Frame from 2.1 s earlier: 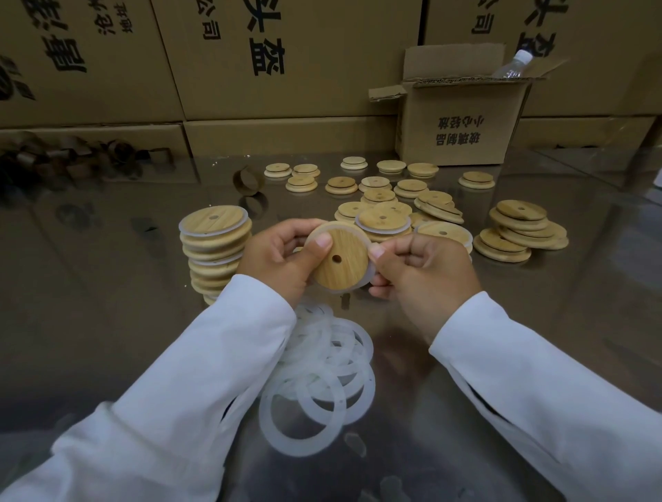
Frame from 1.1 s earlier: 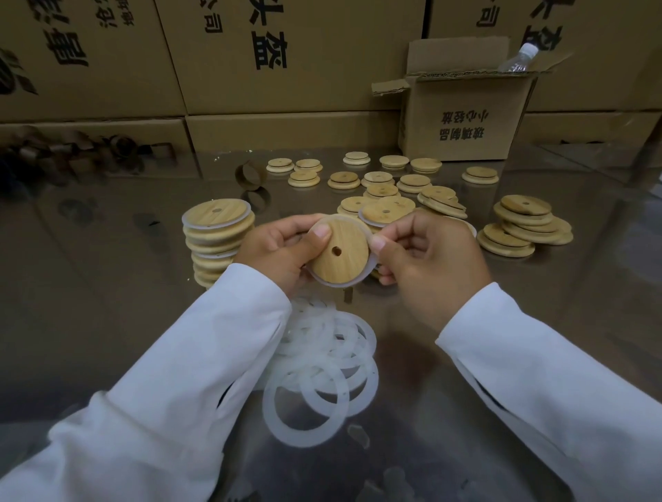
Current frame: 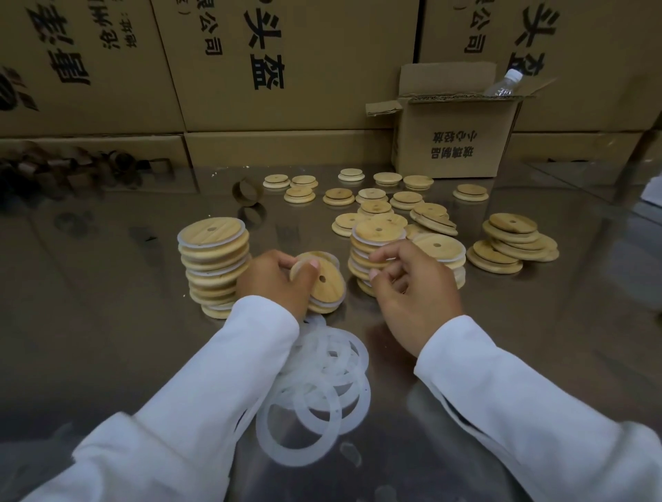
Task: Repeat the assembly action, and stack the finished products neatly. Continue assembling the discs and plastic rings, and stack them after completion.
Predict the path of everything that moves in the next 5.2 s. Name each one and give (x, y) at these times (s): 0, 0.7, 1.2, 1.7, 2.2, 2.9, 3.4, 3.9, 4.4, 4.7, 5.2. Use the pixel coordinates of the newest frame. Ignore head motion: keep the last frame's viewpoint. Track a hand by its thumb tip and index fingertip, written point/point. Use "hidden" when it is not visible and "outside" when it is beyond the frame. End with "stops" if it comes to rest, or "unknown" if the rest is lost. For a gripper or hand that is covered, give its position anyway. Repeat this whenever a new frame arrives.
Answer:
round wooden lid with hole: (320, 278) (317, 252) (314, 242) (314, 242) (314, 242) (314, 242) (314, 242) (314, 242) hidden hidden hidden
round wooden lid with hole: (512, 224) (512, 224) (508, 227) (437, 205) (324, 252) (318, 257) (350, 273) (351, 269) (349, 264) (345, 253) (349, 249)
translucent white plastic ring: (321, 279) (312, 254) (318, 254) hidden hidden hidden hidden hidden hidden hidden hidden
translucent white plastic ring: hidden hidden hidden hidden hidden (324, 313) (352, 265) (350, 267) (349, 263) (346, 252) (347, 247)
left hand: (310, 254)/(302, 262) (315, 258)/(282, 255) (308, 245)/(290, 243) (341, 219)/(349, 235) (327, 233)/(339, 237) (317, 240)/(327, 240) (346, 255)/(363, 253) (345, 255)/(360, 249) (341, 251)/(354, 241) (332, 235)/(349, 227) (336, 242)/(348, 230)
right hand: (372, 269)/(367, 259) (435, 227)/(430, 212) (493, 235)/(506, 229) (419, 219)/(450, 185) (341, 283)/(360, 256) (326, 289)/(331, 290) (369, 240)/(370, 239) (371, 243)/(370, 246) (370, 242)/(367, 245) (370, 240)/(371, 244) (374, 239)/(375, 243)

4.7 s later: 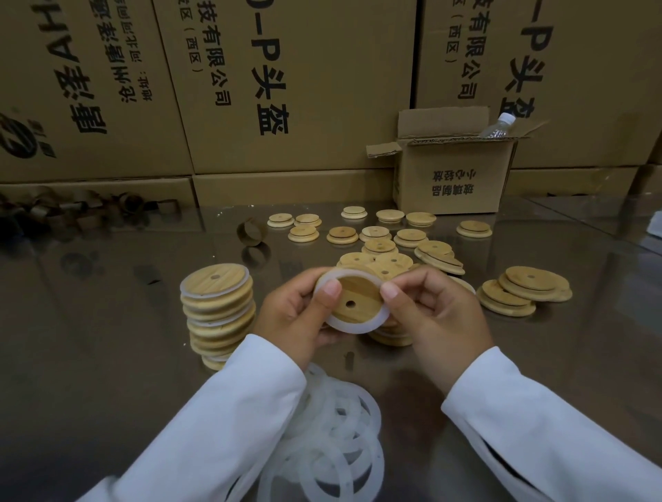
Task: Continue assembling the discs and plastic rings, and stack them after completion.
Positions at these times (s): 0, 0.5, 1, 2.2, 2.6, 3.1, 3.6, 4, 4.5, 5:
round wooden lid with hole: (352, 302) (356, 298) (354, 318) (348, 311) (351, 314) (348, 315) (342, 311) (342, 306) stops
translucent white plastic ring: (353, 300) (354, 294) (353, 317) (350, 311) (352, 315) (350, 316) (341, 312) (342, 307) (337, 304) (338, 302)
left hand: (338, 284)/(355, 274) (342, 290)/(354, 276) (350, 305)/(356, 294) (348, 300)/(349, 288) (346, 303)/(346, 296) (348, 303)/(353, 299) (338, 294)/(338, 296) (335, 288)/(341, 290) (330, 288)/(334, 284) (336, 287)/(334, 284)
right hand: (377, 286)/(379, 292) (381, 285)/(382, 290) (373, 293)/(374, 299) (376, 291)/(375, 296) (373, 292)/(374, 295) (375, 294)/(379, 304) (367, 295)/(369, 304) stops

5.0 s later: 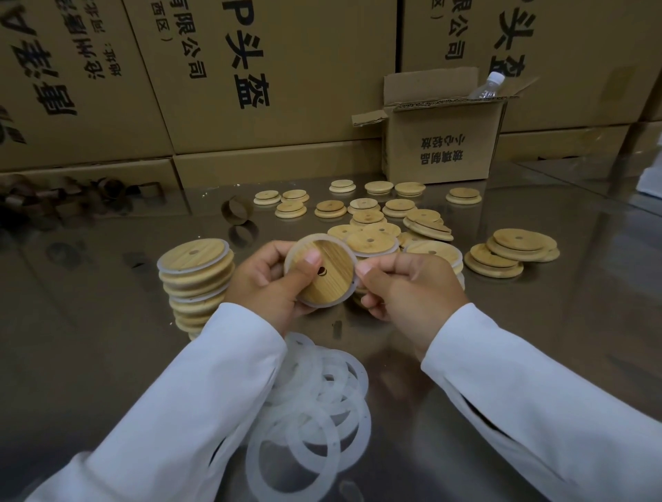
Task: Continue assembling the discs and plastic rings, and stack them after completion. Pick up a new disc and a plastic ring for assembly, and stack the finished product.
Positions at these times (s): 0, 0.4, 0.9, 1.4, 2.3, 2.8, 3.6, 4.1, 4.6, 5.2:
round wooden lid with hole: (321, 271) (305, 257) (323, 245) (303, 249) (303, 257) (295, 248) stops
round wooden lid with hole: (518, 242) (518, 242) (518, 242) (518, 242) (518, 242) (518, 225) (297, 252) (301, 254) (349, 284) (348, 270)
translucent white plastic ring: (322, 271) (305, 256) (322, 243) (302, 247) (304, 255) (299, 245) (299, 245) (299, 245) (299, 245) hidden
translucent white plastic ring: hidden hidden hidden hidden hidden hidden hidden (336, 322) (354, 281) (349, 270)
left hand: (318, 255)/(317, 253) (296, 239)/(305, 241) (324, 252)/(310, 251) (300, 245)/(291, 251) (301, 257)/(284, 272) (317, 235)/(319, 233) (300, 225)/(309, 224) (296, 229)/(306, 222) (324, 236)/(358, 252) (348, 262)/(356, 238)
right hand: (353, 262)/(351, 272) (360, 260)/(356, 257) (346, 268)/(345, 226) (350, 267)/(368, 214) (515, 232)/(536, 206) (499, 229)/(533, 212) (316, 333)/(321, 319) (334, 292)/(335, 299) (370, 249)/(371, 253) (371, 242)/(372, 244)

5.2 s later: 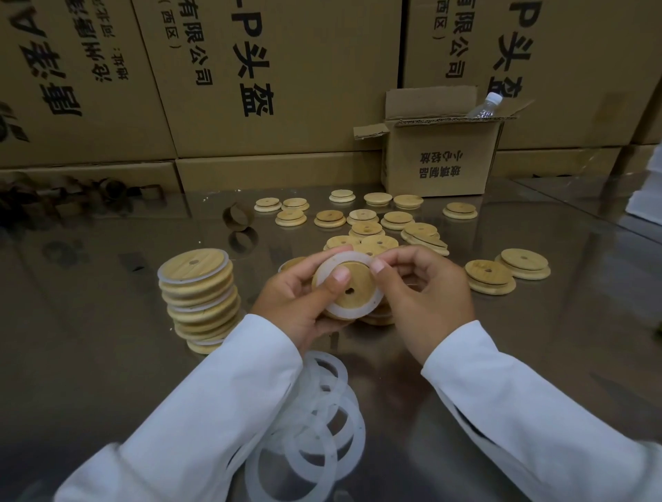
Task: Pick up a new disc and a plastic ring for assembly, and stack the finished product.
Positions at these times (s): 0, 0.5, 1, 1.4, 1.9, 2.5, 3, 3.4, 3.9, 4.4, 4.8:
round wooden lid with hole: (349, 288) (340, 278) (340, 275) (331, 266) (333, 268) (333, 268) (334, 296) (331, 295) (331, 288) (339, 299) (343, 295)
translucent white plastic ring: (349, 285) (343, 276) (342, 271) (332, 261) (335, 261) (337, 261) (335, 295) (332, 288) (333, 285) (341, 298) (345, 294)
left hand: (348, 277)/(356, 254) (337, 267)/(346, 247) (335, 261)/(344, 240) (321, 254)/(329, 232) (322, 257)/(324, 238) (325, 258)/(325, 240) (347, 280)/(342, 273) (335, 274)/(336, 269) (334, 270)/(326, 269) (345, 285)/(344, 272) (343, 287)/(349, 272)
right hand: (370, 257)/(372, 260) (368, 258)/(367, 261) (368, 255)/(366, 254) (354, 265)/(359, 263) (361, 264)/(364, 267) (358, 263)/(368, 266) (355, 279)/(366, 270) (356, 278)/(359, 286) (358, 273)/(362, 270) (362, 275)/(360, 279) (373, 268)/(371, 274)

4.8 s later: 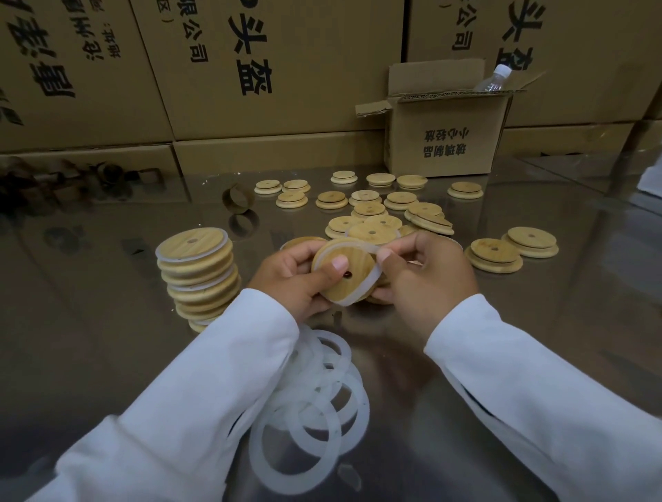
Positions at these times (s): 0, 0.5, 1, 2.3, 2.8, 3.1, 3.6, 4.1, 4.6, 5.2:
round wooden lid with hole: (345, 272) (342, 267) (346, 265) (336, 264) (338, 261) (347, 272) (341, 274) (333, 264) (335, 264) (319, 247)
translucent white plastic ring: (348, 272) (344, 266) (348, 264) (337, 263) (339, 261) (348, 272) (343, 274) (334, 264) (336, 264) (319, 247)
left hand: (346, 265)/(352, 250) (343, 251)/(341, 246) (344, 248)/(344, 242) (336, 248)/(334, 237) (337, 248)/(332, 241) (348, 259)/(344, 246) (343, 255)/(351, 252) (333, 248)/(335, 244) (334, 247)/(338, 239) (319, 233)/(319, 223)
right hand: (377, 246)/(375, 251) (364, 252)/(367, 259) (379, 243)/(378, 253) (368, 251)/(362, 257) (365, 251)/(363, 252) (375, 251)/(372, 253) (373, 250)/(371, 256) (361, 256)/(357, 262) (365, 256)/(366, 262) (367, 247)/(368, 248)

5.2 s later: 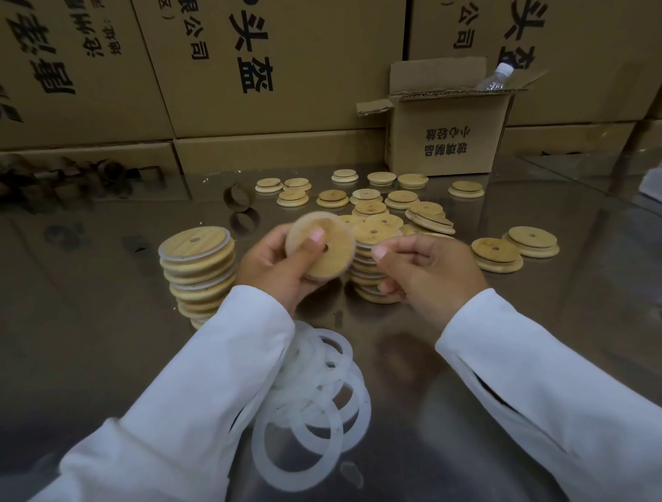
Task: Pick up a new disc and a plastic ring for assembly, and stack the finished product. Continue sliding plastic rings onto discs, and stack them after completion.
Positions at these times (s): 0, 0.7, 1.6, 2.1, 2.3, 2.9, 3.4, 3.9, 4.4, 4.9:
round wooden lid with hole: (321, 246) (299, 235) hidden hidden (299, 235) stops
round wooden lid with hole: (495, 254) (495, 254) (489, 256) (369, 250) (336, 270) (315, 246) (303, 244) (334, 270) (343, 274) (339, 265)
translucent white plastic ring: (321, 246) (299, 234) hidden hidden hidden hidden hidden (297, 239) (297, 239) hidden
translucent white plastic ring: hidden hidden hidden hidden hidden hidden (333, 307) (344, 264) (347, 264) (341, 258)
left hand: (321, 232)/(321, 222) (290, 216)/(280, 226) (335, 233)/(350, 232) (352, 226)/(354, 244) (350, 247)/(347, 261) (326, 218)/(329, 232) (304, 220)/(316, 222) (311, 222)/(337, 243) (331, 243)/(349, 241) (331, 243)/(342, 236)
right hand: (369, 246)/(370, 248) (416, 207)/(415, 191) (471, 254)/(511, 259) (346, 269)/(389, 218) (314, 306)/(354, 229) (302, 333)/(313, 346) (343, 289)/(348, 291) (366, 242)/(369, 250) (366, 245)/(367, 248) (366, 242)/(363, 247)

